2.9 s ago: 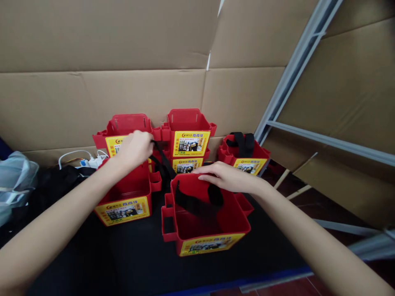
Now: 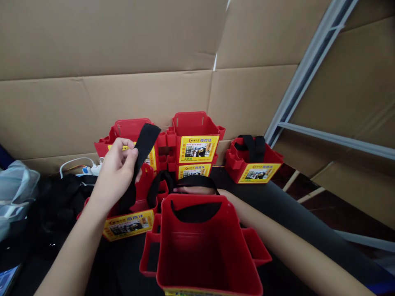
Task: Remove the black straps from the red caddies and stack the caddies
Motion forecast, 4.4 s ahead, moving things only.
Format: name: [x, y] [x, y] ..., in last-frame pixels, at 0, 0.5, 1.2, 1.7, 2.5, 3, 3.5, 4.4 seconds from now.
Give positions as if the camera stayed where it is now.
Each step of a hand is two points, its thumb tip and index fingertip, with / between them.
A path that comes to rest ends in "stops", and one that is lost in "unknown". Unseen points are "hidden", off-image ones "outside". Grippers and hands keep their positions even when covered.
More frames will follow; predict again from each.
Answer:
black strap with metal rings: [157, 174] [182, 176] [186, 166] [197, 174] [203, 156] [185, 172] [172, 170] [181, 160]
left hand: [138, 150]/[134, 148] [161, 165]/[159, 156] [183, 135]/[184, 139] [205, 190]/[199, 187] [196, 165]/[191, 166] [171, 155]/[165, 155] [173, 160]/[168, 157] [174, 162]/[174, 163]
right hand: [181, 180]/[175, 183] [190, 153]/[184, 152] [192, 153]/[181, 161] [194, 161]/[193, 151] [203, 154]/[205, 151] [194, 176]/[193, 178] [178, 152]/[171, 161] [183, 152]/[186, 143]

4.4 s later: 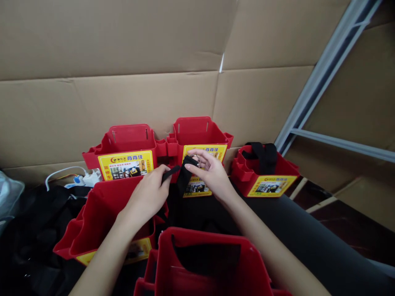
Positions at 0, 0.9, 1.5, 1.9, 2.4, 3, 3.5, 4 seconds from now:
black strap with metal rings: [184, 174] [181, 185] [177, 188] [176, 185] [185, 181] [182, 188] [180, 186] [184, 190]
left hand: [175, 176]/[174, 178] [180, 176]/[178, 177] [178, 171]/[174, 178] [179, 171]/[175, 169] [191, 180]/[180, 179] [177, 179]/[180, 176] [172, 179]/[177, 171] [173, 186]/[181, 178]
right hand: [186, 166]/[190, 154] [187, 173]/[185, 161] [185, 172]/[184, 168] [183, 175]/[184, 159] [200, 157]/[209, 155] [184, 179]/[190, 174] [184, 183]/[190, 180] [183, 179]/[183, 177]

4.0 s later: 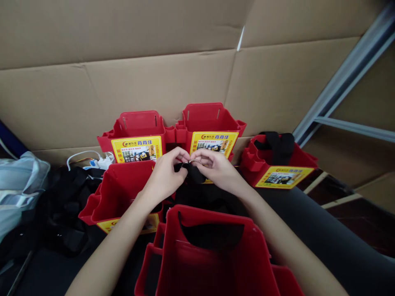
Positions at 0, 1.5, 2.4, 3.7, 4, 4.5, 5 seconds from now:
black strap with metal rings: [191, 174] [194, 170] [197, 160] [188, 168] [189, 167] [190, 170] [198, 172]
left hand: [181, 169]/[189, 162] [196, 174]/[192, 169] [180, 169]/[184, 166] [190, 163]/[188, 159] [193, 162]/[189, 160] [197, 162]/[196, 158] [199, 168]/[191, 165]
right hand: [191, 164]/[191, 162] [190, 164]/[188, 160] [233, 136]/[244, 131] [195, 163]/[194, 164] [194, 161]/[193, 168] [194, 165]/[195, 176] [202, 175]/[197, 169]

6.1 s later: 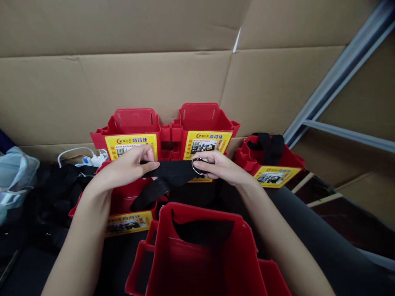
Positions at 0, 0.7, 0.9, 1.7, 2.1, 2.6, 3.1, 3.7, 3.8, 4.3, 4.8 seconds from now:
red plastic caddy with yellow label: [206, 252] [206, 252] [206, 252] [206, 252] [206, 252] [206, 252] [200, 249] [198, 247] [197, 248] [197, 249] [198, 246]
black strap with metal rings: [176, 173] [178, 174] [182, 171] [180, 144] [204, 147] [193, 124] [160, 130] [175, 181] [176, 178] [168, 153] [189, 144]
left hand: [159, 164]/[150, 164] [177, 169]/[169, 175] [178, 165]/[171, 168] [165, 141]/[167, 134] [218, 131]/[212, 109] [204, 87]/[203, 83] [172, 92]/[176, 93] [170, 185]/[170, 187] [171, 183]/[171, 186] [164, 146]/[162, 148] [227, 76]/[216, 99]
right hand: [192, 165]/[193, 169] [190, 162]/[184, 159] [197, 164]/[191, 160] [214, 154]/[212, 154] [220, 98]/[201, 111] [216, 225]/[202, 194] [178, 224]/[173, 222] [177, 209]/[183, 209] [176, 209]/[183, 210] [176, 213]/[180, 211] [208, 180]/[206, 182]

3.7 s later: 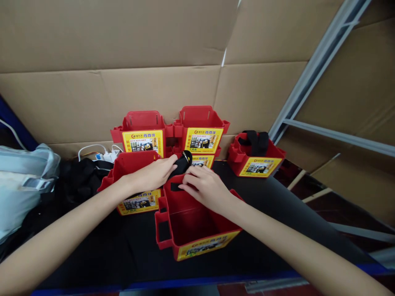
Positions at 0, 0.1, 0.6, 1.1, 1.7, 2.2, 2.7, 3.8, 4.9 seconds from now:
red plastic caddy with yellow label: [199, 218] [198, 218] [198, 217] [199, 214] [199, 214] [199, 214] [199, 214] [201, 212] [210, 211]
black strap with metal rings: [180, 164] [180, 162] [173, 145] [188, 133] [185, 151] [238, 137] [194, 193] [194, 188] [268, 157]
left hand: [177, 166]/[176, 169] [177, 165]/[176, 168] [170, 139]/[169, 140] [213, 89]/[207, 103] [212, 114]/[209, 125] [256, 82]/[247, 97] [171, 199]/[178, 199] [188, 211]/[193, 204] [172, 240]/[190, 234]
right hand: [182, 184]/[187, 186] [182, 184]/[187, 186] [181, 186]/[184, 186] [204, 163]/[203, 166] [196, 160]/[190, 163] [226, 170]/[215, 163] [231, 183]/[222, 173] [204, 212]/[205, 210] [224, 236]/[208, 229]

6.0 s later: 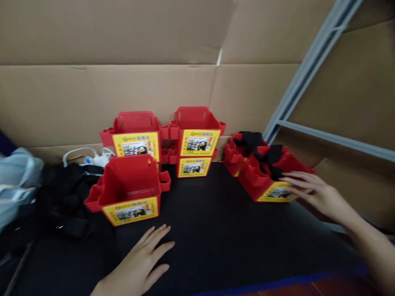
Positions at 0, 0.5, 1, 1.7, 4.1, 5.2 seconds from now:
red plastic caddy with yellow label: [269, 178] [261, 173] stops
red plastic caddy with yellow label: [130, 190] [132, 189] [169, 204] [168, 197] stops
black webbing strap: hidden hidden hidden hidden [178, 168] [195, 158]
left hand: [160, 263]/[175, 247] [87, 197]/[85, 188] [125, 209]/[127, 196] [136, 230]/[137, 210] [91, 123]/[86, 107] [144, 149]/[144, 143]

